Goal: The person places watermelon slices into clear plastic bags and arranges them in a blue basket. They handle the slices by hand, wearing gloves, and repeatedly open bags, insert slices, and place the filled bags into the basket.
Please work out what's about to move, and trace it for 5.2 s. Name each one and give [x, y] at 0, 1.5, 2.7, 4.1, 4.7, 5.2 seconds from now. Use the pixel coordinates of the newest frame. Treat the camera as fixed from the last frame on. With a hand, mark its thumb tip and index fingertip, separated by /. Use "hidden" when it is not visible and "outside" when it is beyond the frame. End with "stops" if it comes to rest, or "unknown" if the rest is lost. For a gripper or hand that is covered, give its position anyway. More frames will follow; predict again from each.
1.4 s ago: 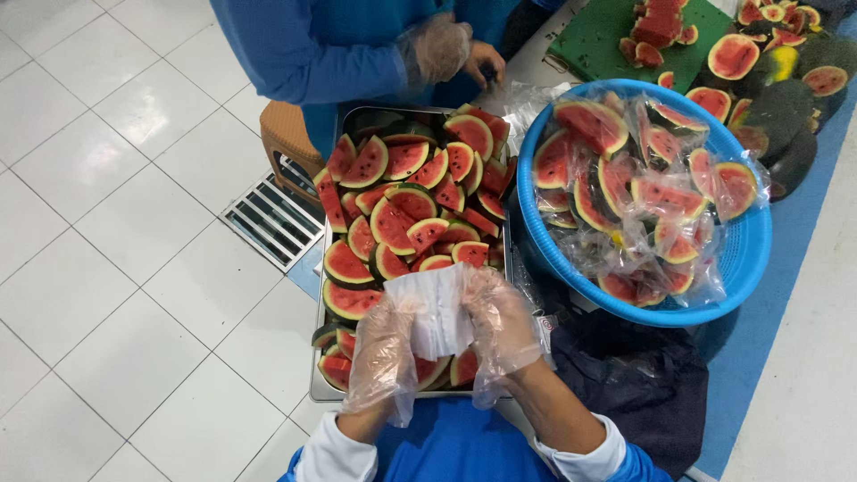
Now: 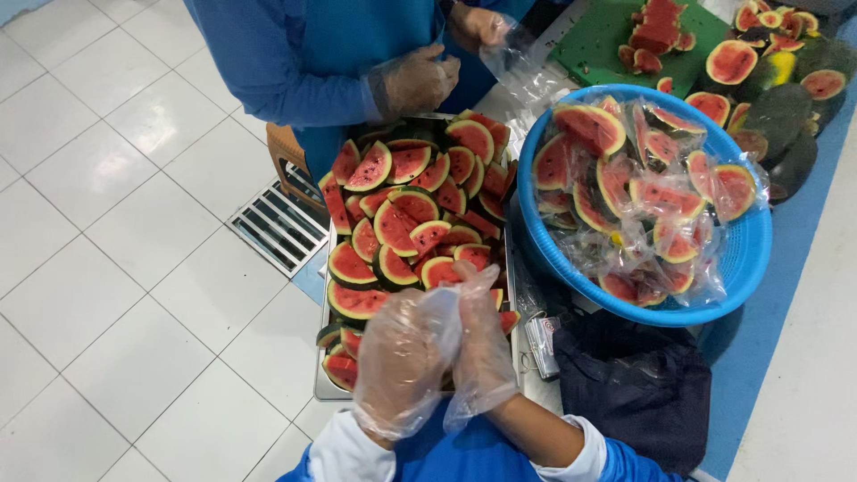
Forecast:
stack of clear plastic bags: [439, 321] [492, 300] [424, 289] [415, 312] [413, 331] [413, 333]
left hand: [446, 339]/[449, 313] [382, 315]/[391, 335] [408, 265]/[429, 239] [403, 276]/[419, 260] [421, 288]/[444, 281] [392, 284]/[410, 276]
right hand: [477, 288]/[460, 265] [520, 268]/[514, 272] [452, 303]/[452, 288] [449, 320]/[444, 311] [447, 342]/[441, 331] [453, 358]/[446, 349]

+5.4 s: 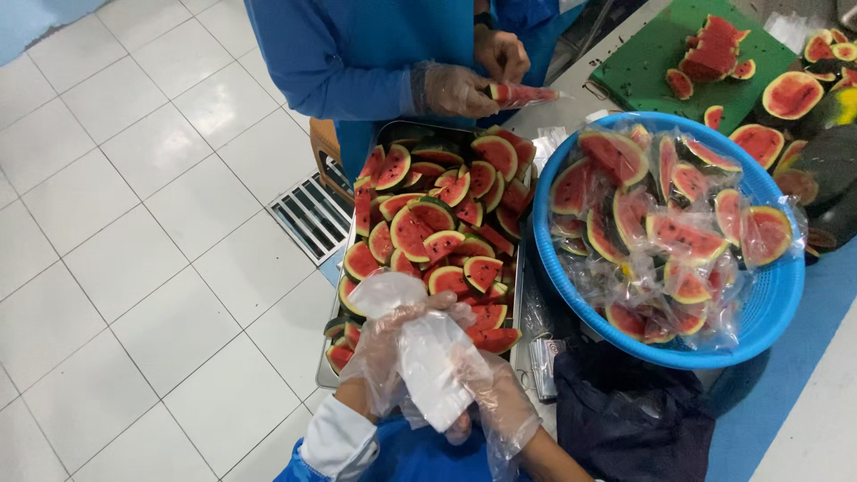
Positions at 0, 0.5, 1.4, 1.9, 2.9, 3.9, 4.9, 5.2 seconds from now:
stack of clear plastic bags: [422, 348] [403, 349] [427, 343] [394, 350] [385, 409] [358, 393] [347, 342] [362, 340]
clear plastic bag: hidden hidden [452, 313] [478, 317] [413, 399] [411, 359] [397, 316] [405, 317]
watermelon slice: [482, 273] [482, 273] [482, 273] [482, 273] [482, 273] [482, 273] [490, 277] [444, 341]
left hand: [414, 308]/[446, 304] [421, 320]/[421, 290] [451, 322]/[437, 285] [409, 296]/[415, 302] [408, 379]/[403, 355] [384, 375]/[380, 371] [370, 318]/[369, 300] [381, 311]/[381, 290]
right hand: [458, 373]/[448, 371] [467, 329]/[468, 315] [462, 284]/[464, 282] [477, 290]/[478, 284] [396, 409]/[396, 402] [431, 366]/[435, 364] [500, 264]/[518, 267] [458, 362]/[461, 333]

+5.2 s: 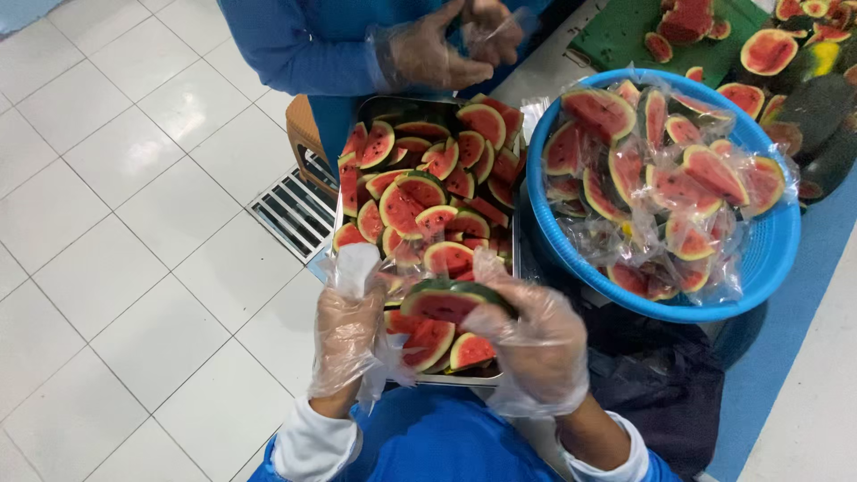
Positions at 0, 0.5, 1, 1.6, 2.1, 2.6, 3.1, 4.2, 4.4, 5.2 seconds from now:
stack of clear plastic bags: [367, 315] [378, 323] [403, 323] [404, 327] [418, 325] [410, 330] [393, 326] [396, 326] [397, 327] [392, 351]
clear plastic bag: [408, 288] [418, 322] [430, 317] [433, 333] [436, 340] [479, 324] [798, 244] [734, 242] stops
watermelon slice: [453, 301] [428, 295] [427, 297] [431, 333] [451, 331] [477, 330] [784, 250] [734, 242] stops
clear plastic bag: hidden hidden hidden hidden hidden hidden hidden hidden [422, 325] [458, 281]
left hand: [384, 285]/[382, 263] [396, 295]/[396, 280] [403, 323]/[423, 291] [415, 303]/[425, 291] [437, 309]/[439, 300] [428, 297]/[429, 272] [418, 283]/[404, 281] [404, 299]/[399, 275] [410, 300]/[408, 284] [411, 318]/[408, 303]
right hand: [469, 319]/[468, 292] [417, 303]/[414, 283] [444, 286]/[442, 269] [442, 327]/[442, 327] [429, 347]/[429, 318] [488, 315]/[480, 298] [842, 217]/[851, 232] [416, 318]/[427, 327] [426, 309]/[436, 317] [476, 264]/[481, 268]

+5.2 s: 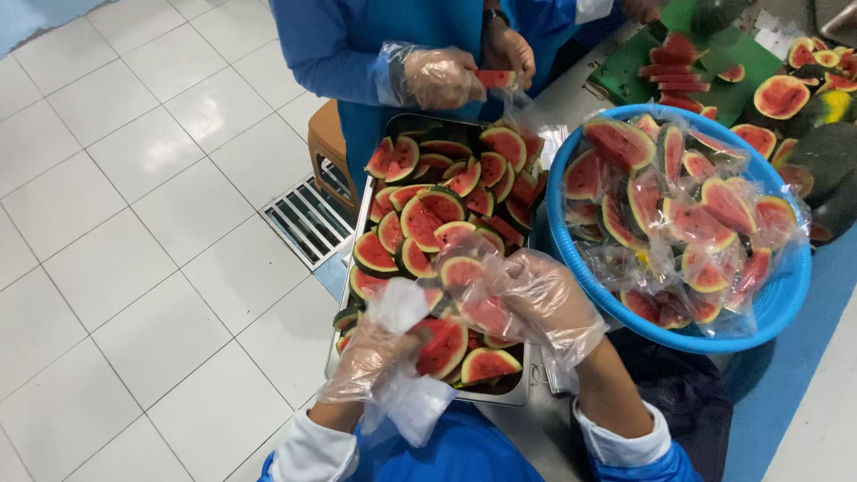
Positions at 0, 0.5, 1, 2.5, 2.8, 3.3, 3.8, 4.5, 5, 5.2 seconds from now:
stack of clear plastic bags: [404, 359] [395, 362] [387, 374] [391, 369] [388, 362] [391, 377] [387, 350] [367, 337] [370, 330] [373, 329]
clear plastic bag: [475, 295] [467, 333] [440, 351] [431, 357] [431, 359] [426, 375] [441, 328] [415, 320] [423, 312] [420, 314]
watermelon slice: [462, 273] [462, 273] [462, 273] [462, 273] [462, 273] [462, 273] [462, 273] [466, 276] [489, 253] [489, 281]
left hand: [426, 328]/[422, 313] [435, 317]/[437, 320] [420, 346]/[416, 338] [422, 329]/[418, 327] [414, 341]/[413, 324] [417, 352]/[417, 330] [415, 334]/[407, 324] [394, 307]/[390, 307] [391, 299]/[391, 296] [393, 295]/[395, 291]
right hand: [495, 279]/[499, 284] [478, 306]/[486, 311] [453, 333]/[458, 325] [442, 336]/[439, 351] [438, 345]/[440, 334] [425, 363]/[441, 354] [477, 309]/[484, 307] [453, 277]/[452, 268] [505, 242]/[513, 223] [528, 284]/[537, 262]

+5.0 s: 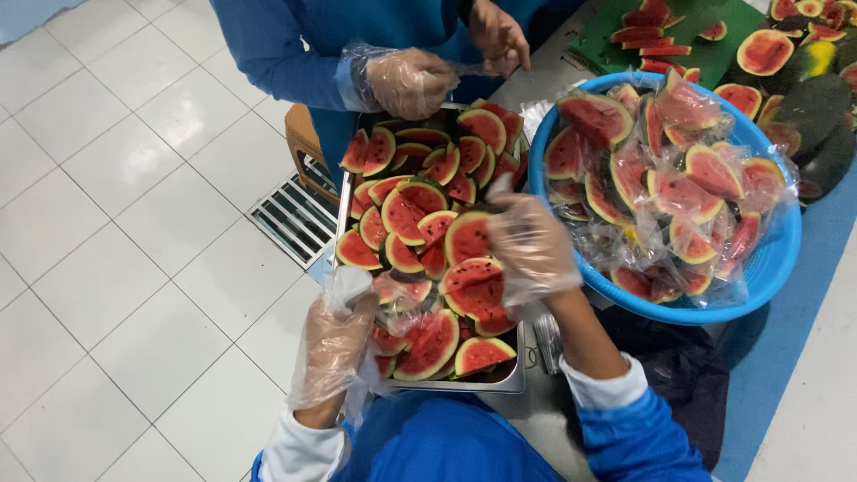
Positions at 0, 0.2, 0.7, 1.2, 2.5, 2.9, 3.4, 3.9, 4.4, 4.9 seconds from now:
stack of clear plastic bags: [355, 328] [357, 327] [373, 325] [390, 330] [392, 348] [395, 348] [387, 338] [403, 353] [389, 365] [368, 358]
clear plastic bag: [404, 305] [401, 308] [416, 326] [428, 342] [721, 233] [732, 250] stops
watermelon slice: [470, 238] [469, 268] [435, 282] [426, 333] [721, 233] [729, 250] stops
clear plastic bag: hidden hidden hidden hidden hidden hidden hidden [420, 345] [461, 303] [443, 319]
left hand: [373, 295]/[374, 291] [374, 291]/[377, 286] [392, 300]/[396, 295] [413, 308]/[409, 305] [394, 306]/[385, 307] [397, 311]/[384, 289] [396, 298]/[385, 277] [413, 308]/[412, 296] [401, 322]/[393, 294] [400, 295]/[405, 290]
right hand: [485, 226]/[492, 205] [509, 267]/[517, 244] [458, 300]/[475, 275] [430, 344]/[420, 313] [723, 213]/[741, 197] [470, 324]/[467, 296] [385, 330]/[392, 308] [405, 349]/[419, 331] [481, 285]/[489, 282] [505, 312]/[492, 295]

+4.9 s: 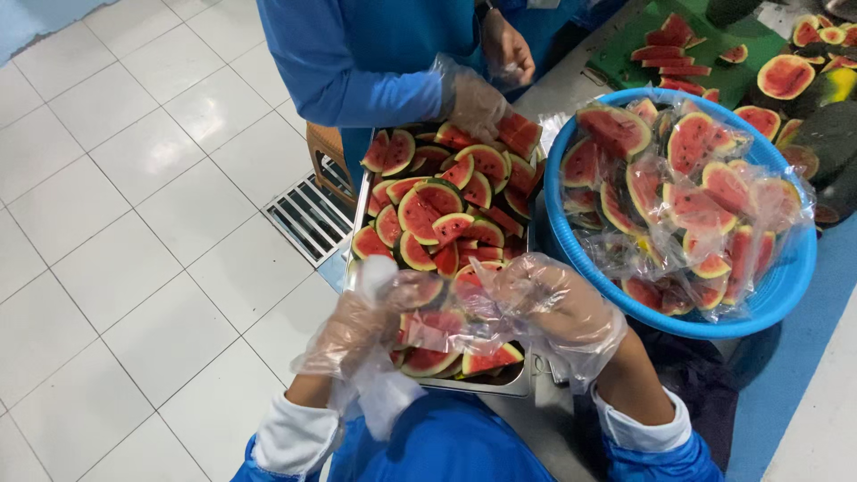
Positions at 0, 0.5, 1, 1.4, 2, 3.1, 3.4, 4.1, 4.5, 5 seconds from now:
stack of clear plastic bags: [380, 348] [389, 347] [380, 343] [370, 337] [396, 345] [407, 362] [403, 350] [361, 326] [344, 317] [341, 315]
clear plastic bag: [455, 315] [450, 314] [448, 327] [447, 304] [442, 357] [440, 377] [437, 350] [412, 314] [394, 306] [394, 304]
left hand: [415, 288]/[419, 284] [418, 314]/[408, 308] [411, 313]/[413, 297] [400, 302]/[410, 274] [440, 322]/[428, 314] [430, 322]/[424, 321] [427, 321]/[417, 324] [389, 296]/[396, 289] [373, 292]/[374, 272] [373, 291]/[374, 284]
right hand: [517, 312]/[506, 294] [485, 285]/[487, 253] [444, 308]/[440, 268] [473, 278]/[478, 272] [459, 313]/[457, 304] [423, 344]/[427, 344] [450, 327]/[447, 324] [508, 285]/[515, 276] [510, 300]/[523, 283] [514, 334]/[530, 314]

